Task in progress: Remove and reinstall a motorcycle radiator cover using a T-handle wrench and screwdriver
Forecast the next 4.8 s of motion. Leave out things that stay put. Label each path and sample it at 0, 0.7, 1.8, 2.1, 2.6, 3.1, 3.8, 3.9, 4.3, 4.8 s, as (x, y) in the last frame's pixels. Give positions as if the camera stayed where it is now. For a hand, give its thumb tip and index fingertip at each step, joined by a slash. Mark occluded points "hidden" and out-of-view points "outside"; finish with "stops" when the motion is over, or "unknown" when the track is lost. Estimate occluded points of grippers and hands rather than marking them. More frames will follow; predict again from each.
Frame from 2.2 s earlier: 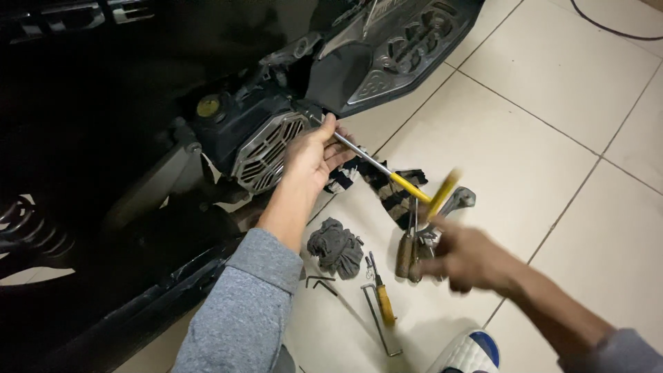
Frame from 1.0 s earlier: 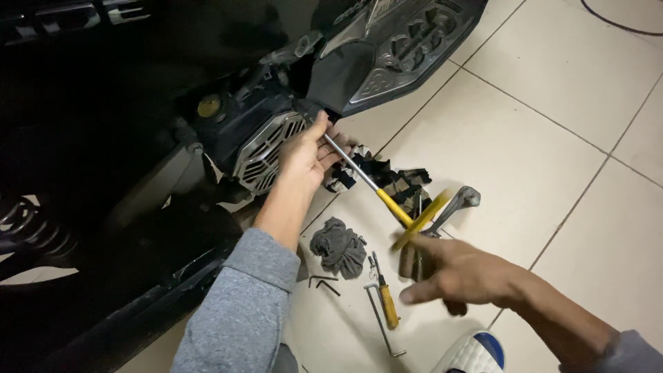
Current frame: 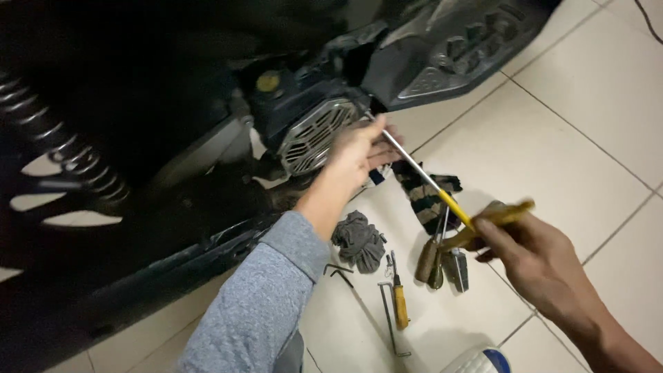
yellow T-handle socket wrench: (437, 190) (353, 267) (338, 254) (334, 252) (339, 249) (336, 249) (338, 248) (340, 246) (332, 249) (346, 242)
left hand: (385, 118)/(390, 127) (310, 193)/(312, 190) (299, 174)/(305, 180) (295, 171)/(298, 175) (305, 183)/(312, 189) (306, 175)/(309, 183) (299, 166)/(306, 180) (299, 165)/(306, 176) (294, 161)/(301, 173) (292, 159)/(300, 171)
right hand: (478, 222)/(466, 226) (378, 321)/(383, 322) (354, 313)/(352, 292) (362, 292)/(357, 280) (386, 300)/(412, 255) (336, 332)/(337, 270) (356, 332)/(357, 254) (374, 304)/(388, 234) (313, 371)/(315, 292) (378, 289)/(380, 269)

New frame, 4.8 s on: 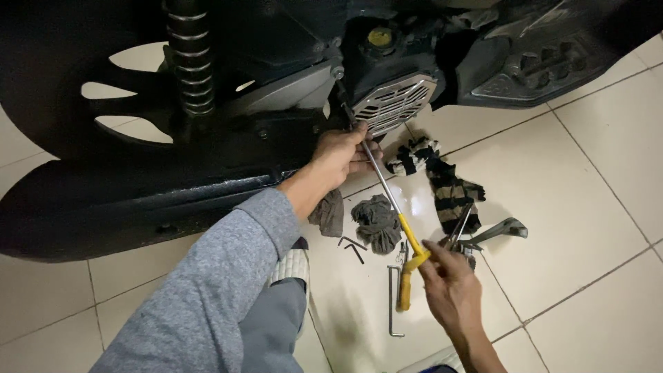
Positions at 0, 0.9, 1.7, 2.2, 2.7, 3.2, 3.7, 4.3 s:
left hand: (367, 122)/(370, 136) (375, 135)/(377, 148) (373, 132)/(373, 144) (373, 126)/(374, 143) (371, 121)/(372, 135) (375, 138)/(378, 143) (377, 136)/(375, 148) (376, 136)/(381, 143)
right hand: (420, 262)/(423, 246) (418, 272)/(474, 221) (362, 320)/(374, 259) (414, 274)/(463, 214) (374, 293)/(368, 252) (490, 230)/(423, 234) (405, 271)/(421, 239) (437, 286)/(427, 235)

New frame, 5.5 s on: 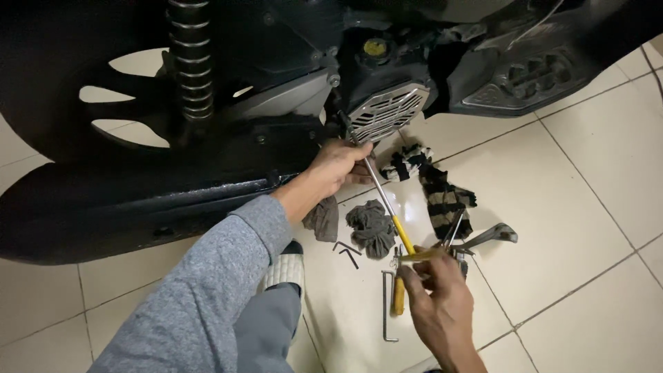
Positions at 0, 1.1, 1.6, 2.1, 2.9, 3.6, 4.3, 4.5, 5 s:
yellow T-handle socket wrench: (393, 214) (389, 215) (383, 214) (414, 249) (442, 214) (434, 215) (434, 215) (441, 212) (446, 210)
left hand: (373, 144)/(372, 161) (371, 146)/(369, 154) (363, 145)/(366, 155) (392, 172)/(394, 177) (417, 153)/(413, 152) (418, 150)/(416, 145) (419, 148)/(416, 134) (422, 149)/(423, 147) (430, 160)/(432, 161)
right hand: (405, 270)/(405, 263) (408, 255)/(399, 260) (412, 251)/(395, 261) (443, 298)/(424, 305) (459, 250)/(459, 232) (438, 256)/(439, 238) (435, 262)/(439, 235) (452, 250)/(441, 254) (468, 251)/(477, 229)

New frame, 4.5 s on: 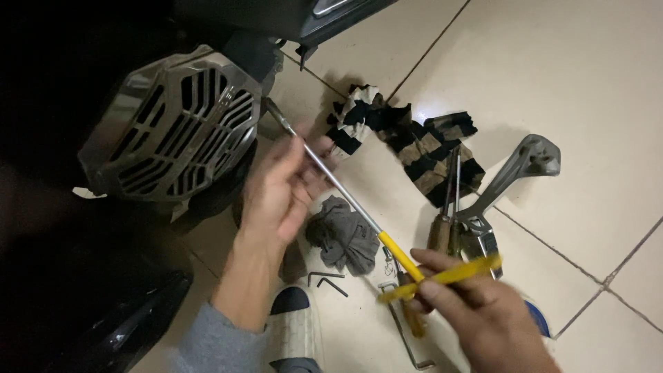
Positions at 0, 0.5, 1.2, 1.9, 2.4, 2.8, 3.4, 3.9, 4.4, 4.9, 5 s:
yellow T-handle socket wrench: (379, 232) (387, 223) (393, 223) (399, 214) (388, 213) (394, 205) (395, 203) (385, 213) (398, 197) (396, 202) (402, 196)
left hand: (300, 142)/(308, 131) (323, 151)/(332, 148) (324, 140)/(326, 152) (332, 151)/(347, 143) (329, 142)/(332, 149) (316, 132)/(329, 140) (309, 121)/(322, 127) (304, 124)/(316, 129) (303, 116)/(316, 120) (298, 110)/(312, 117) (304, 116)/(318, 116)
right hand: (425, 289)/(410, 300) (454, 277)/(458, 226) (421, 332)/(416, 300) (510, 222)/(453, 259) (416, 315)/(393, 277) (455, 291)/(458, 209) (444, 350)/(407, 265) (409, 321)/(392, 297) (445, 271)/(458, 184) (438, 250)/(431, 289) (460, 227)/(411, 271)

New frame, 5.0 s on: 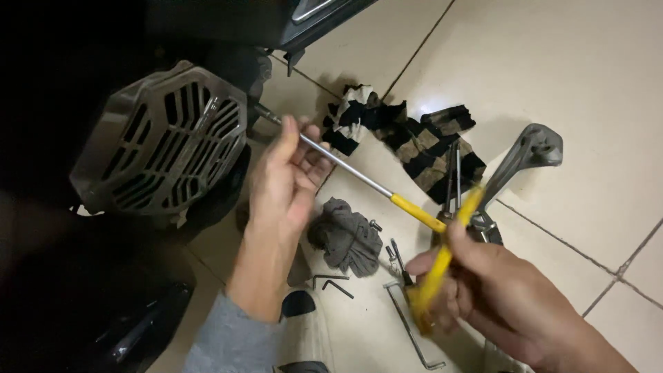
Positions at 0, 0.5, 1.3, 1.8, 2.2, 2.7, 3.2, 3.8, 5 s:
left hand: (291, 122)/(305, 121) (324, 141)/(332, 146) (304, 133)/(316, 136) (296, 128)/(311, 130) (290, 120)/(306, 121) (286, 120)/(300, 122) (288, 121)/(302, 120) (352, 161)/(362, 162) (331, 146)/(345, 148)
right hand: (454, 225)/(407, 272) (454, 336)/(425, 261) (466, 279)/(473, 169) (466, 298)/(464, 170) (439, 350)/(401, 308) (427, 303)/(436, 284) (464, 255)/(456, 184) (431, 284)/(440, 221) (422, 334)/(395, 263)

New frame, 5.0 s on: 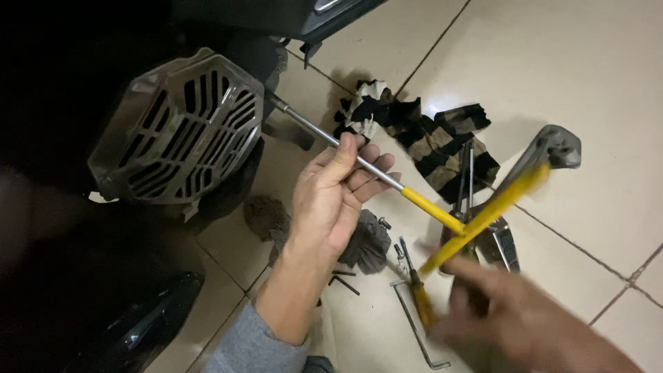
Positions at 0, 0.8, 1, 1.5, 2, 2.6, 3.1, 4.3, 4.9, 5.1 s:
left hand: (350, 140)/(363, 144) (339, 127)/(354, 130) (337, 129)/(351, 129) (329, 124)/(344, 123) (326, 124)/(339, 124) (317, 117)/(333, 117) (318, 118)/(334, 120) (313, 116)/(328, 115) stops
right hand: (436, 334)/(409, 262) (471, 327)/(447, 210) (483, 244)/(503, 144) (486, 269)/(493, 146) (478, 292)/(480, 154) (467, 353)/(415, 255) (463, 241)/(506, 211) (475, 201)/(453, 200) (455, 234)/(442, 204) (468, 217)/(439, 209)

